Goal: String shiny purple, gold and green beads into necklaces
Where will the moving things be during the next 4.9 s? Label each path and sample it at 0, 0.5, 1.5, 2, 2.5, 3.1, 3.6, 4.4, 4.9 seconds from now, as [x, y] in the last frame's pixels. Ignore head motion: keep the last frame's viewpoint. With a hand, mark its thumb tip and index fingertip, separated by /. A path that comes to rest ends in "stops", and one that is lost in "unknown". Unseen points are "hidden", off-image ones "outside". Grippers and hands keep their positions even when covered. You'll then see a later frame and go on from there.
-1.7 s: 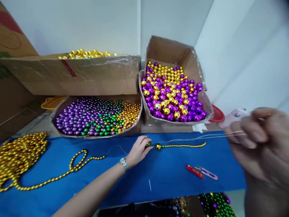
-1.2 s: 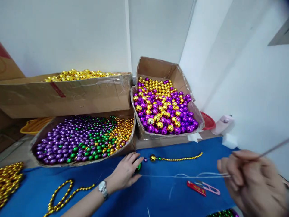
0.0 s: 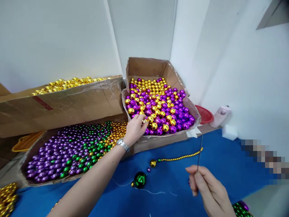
long needle with white thread: [200, 154] [199, 153] [187, 153] [180, 152] [174, 156] [167, 158] [150, 160] [151, 170] [148, 174]
large gold bead: [144, 121] [146, 136] [154, 131] stops
large purple bead: hidden hidden hidden hidden hidden [147, 129] [136, 146] [139, 160] [134, 165]
left hand: [147, 122]/[147, 118] [143, 134]/[147, 132] [158, 138]/[159, 129] [158, 137]/[159, 128] [150, 133]/[151, 125] [149, 132]/[151, 127] [132, 143]/[136, 138] [139, 161]/[142, 153] [136, 166]/[138, 157]
right hand: [196, 174]/[186, 171] [196, 170]/[188, 167] [191, 167]/[183, 163] [184, 172]/[176, 167] [178, 173]/[171, 168] [173, 173]/[166, 170] [163, 178]/[157, 174] [162, 182]/[156, 179] [160, 185]/[154, 181]

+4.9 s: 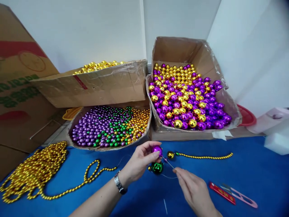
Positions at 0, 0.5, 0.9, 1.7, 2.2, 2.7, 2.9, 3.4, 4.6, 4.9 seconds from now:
long needle with white thread: [168, 163] [168, 164] [168, 167] [165, 158] [160, 160] [158, 156] [158, 155] [159, 156] [171, 151] [169, 151]
large gold bead: [178, 124] [178, 124] [178, 124] [178, 124] [178, 124] [178, 124] [178, 124] [178, 124] [162, 130] [158, 134]
large purple bead: [157, 151] [156, 152] [156, 156] [171, 166] [167, 166] [164, 163] [163, 161] [165, 162] [178, 159] [175, 159]
small green bead: hidden hidden hidden hidden hidden [137, 133] [144, 140] [148, 143] [172, 152] [169, 152]
left hand: [160, 153]/[161, 145] [159, 156]/[160, 145] [159, 160]/[159, 149] [125, 128]/[126, 127] [123, 129]/[128, 127] [136, 131]/[138, 129] [143, 138]/[146, 136] [148, 141]/[152, 139] [162, 126]/[164, 123] [159, 130]/[160, 127]
right hand: [180, 177]/[174, 171] [180, 178]/[173, 172] [179, 180]/[172, 176] [180, 179]/[175, 173] [177, 178]/[170, 173] [174, 176]/[168, 174] [173, 173]/[167, 170] [177, 173]/[170, 171] [187, 174]/[180, 166] [185, 174]/[178, 167]

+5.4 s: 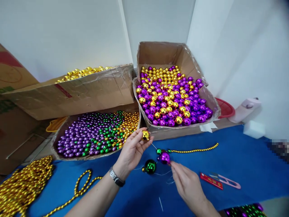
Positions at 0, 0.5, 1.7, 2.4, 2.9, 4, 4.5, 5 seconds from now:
long needle with white thread: [158, 151] [161, 152] [158, 158] [157, 162] [158, 158] [151, 160] stops
large gold bead: [145, 136] [152, 143] [147, 150] [151, 155] [154, 153] [146, 155] stops
large purple bead: [164, 158] [165, 156] [164, 161] [164, 167] [166, 167] [161, 167] [161, 168] [164, 168]
small green bead: [159, 151] [160, 150] [158, 156] [159, 161] [161, 160] [155, 161] stops
left hand: [144, 133]/[146, 129] [151, 143]/[151, 135] [149, 155]/[147, 144] [146, 157]/[149, 144] [114, 141]/[115, 140] [133, 142]/[134, 140] [133, 144]/[133, 142] [135, 144]/[134, 142]
right hand: [175, 170]/[168, 164] [175, 168]/[169, 163] [171, 172]/[166, 167] [167, 169]/[164, 163] [170, 170]/[166, 160] [168, 170]/[164, 160] [168, 170]/[164, 161] [170, 171]/[166, 161]

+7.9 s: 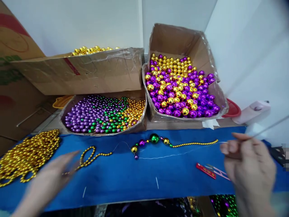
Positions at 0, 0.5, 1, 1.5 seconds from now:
long needle with white thread: [266, 128] [181, 128] [161, 143] [144, 156]
large green bead: hidden hidden [29, 162] [121, 144]
right hand: [243, 140]/[237, 136] [177, 144]/[171, 141] [153, 168]/[145, 161] [158, 170]/[152, 166]

